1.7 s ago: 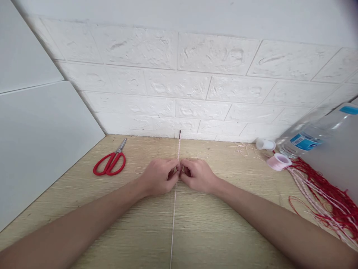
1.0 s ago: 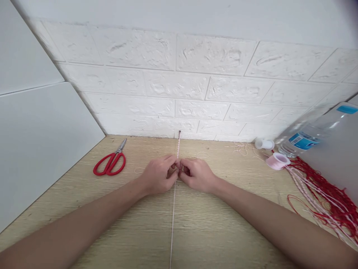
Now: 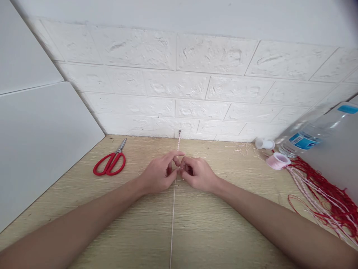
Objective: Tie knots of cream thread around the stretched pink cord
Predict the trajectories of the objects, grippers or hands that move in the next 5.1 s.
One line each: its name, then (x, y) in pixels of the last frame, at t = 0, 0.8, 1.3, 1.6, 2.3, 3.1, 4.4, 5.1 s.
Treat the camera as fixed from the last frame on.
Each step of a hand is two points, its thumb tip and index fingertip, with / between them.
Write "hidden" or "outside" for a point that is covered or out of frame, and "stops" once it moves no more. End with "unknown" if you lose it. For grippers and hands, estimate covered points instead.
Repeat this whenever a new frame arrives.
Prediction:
cream thread: (180, 161) (180, 158) (180, 159) (181, 161) (187, 176) (187, 183) (179, 169) (180, 168)
left hand: (177, 172)/(184, 156) (175, 162)/(177, 155) (175, 159)/(172, 165) (176, 164)/(166, 172) (175, 165)/(163, 171) (176, 168)/(165, 174) (173, 171)/(174, 172) (174, 175)/(174, 179)
right hand: (184, 172)/(186, 174) (188, 157)/(189, 160) (187, 159)/(189, 162) (190, 157)/(196, 162) (216, 176)/(215, 181) (208, 164)/(210, 165) (189, 201)/(177, 183) (187, 203)/(178, 176)

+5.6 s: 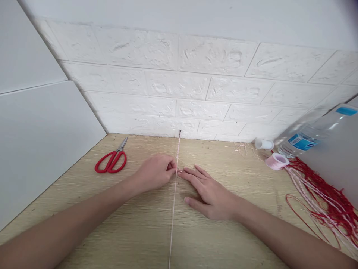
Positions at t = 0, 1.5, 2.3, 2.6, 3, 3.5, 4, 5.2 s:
cream thread: (178, 169) (170, 167) (177, 168) (178, 168) (180, 165) (181, 163) (178, 162) (177, 163)
left hand: (175, 169)/(174, 172) (165, 140)/(161, 144) (169, 160)/(168, 162) (170, 164)/(169, 165) (170, 162)/(171, 163) (172, 163)/(173, 161) (175, 165)/(171, 167) (171, 162)/(169, 162)
right hand: (188, 202)/(179, 175) (188, 200)/(178, 180) (192, 190)/(184, 182) (195, 185)/(187, 182) (198, 175)/(195, 174) (202, 170)/(201, 169) (187, 168)/(185, 157) (184, 168)/(186, 164)

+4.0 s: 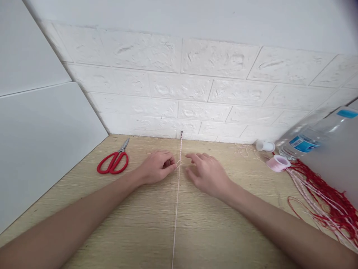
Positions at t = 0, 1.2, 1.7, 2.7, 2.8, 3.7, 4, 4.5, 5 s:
left hand: (177, 166)/(173, 168) (173, 163)/(171, 163) (169, 164)/(164, 168) (175, 164)/(165, 170) (175, 164)/(165, 170) (174, 163)/(165, 169) (171, 162)/(162, 168) (175, 161)/(168, 166) (174, 162)/(165, 168)
right hand: (189, 169)/(187, 158) (186, 169)/(188, 165) (189, 169)/(192, 172) (184, 166)/(183, 161) (183, 165)/(182, 153) (182, 165)/(183, 167) (186, 165)/(190, 170) (182, 165)/(186, 167) (183, 164)/(188, 170)

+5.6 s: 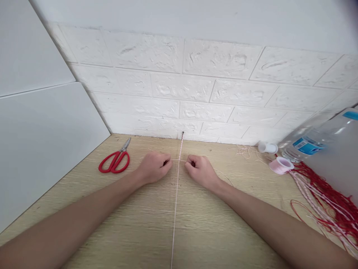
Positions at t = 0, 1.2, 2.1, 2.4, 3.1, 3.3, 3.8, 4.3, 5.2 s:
left hand: (171, 161)/(162, 167) (170, 161)/(163, 167) (176, 166)/(169, 170) (179, 172)/(173, 175) (181, 172)/(176, 173) (175, 167)/(181, 161) (177, 169)/(185, 158) (177, 171)/(187, 158) (177, 167)/(180, 164)
right hand: (189, 164)/(194, 169) (190, 164)/(194, 169) (183, 163)/(187, 172) (183, 161)/(188, 172) (183, 166)/(185, 169) (185, 166)/(185, 165) (185, 169)/(181, 167) (185, 170)/(181, 168) (190, 160)/(188, 159)

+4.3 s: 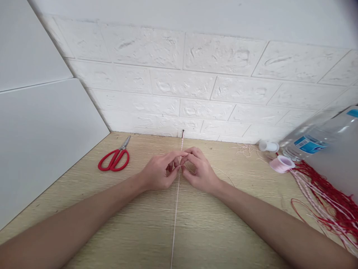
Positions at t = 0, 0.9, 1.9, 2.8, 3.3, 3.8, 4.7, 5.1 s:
left hand: (177, 170)/(187, 156) (177, 165)/(180, 163) (177, 167)/(181, 163) (177, 167)/(181, 164) (177, 167)/(180, 165) (176, 167)/(178, 168) stops
right hand: (185, 169)/(181, 166) (190, 159)/(188, 158) (187, 164)/(182, 163) stops

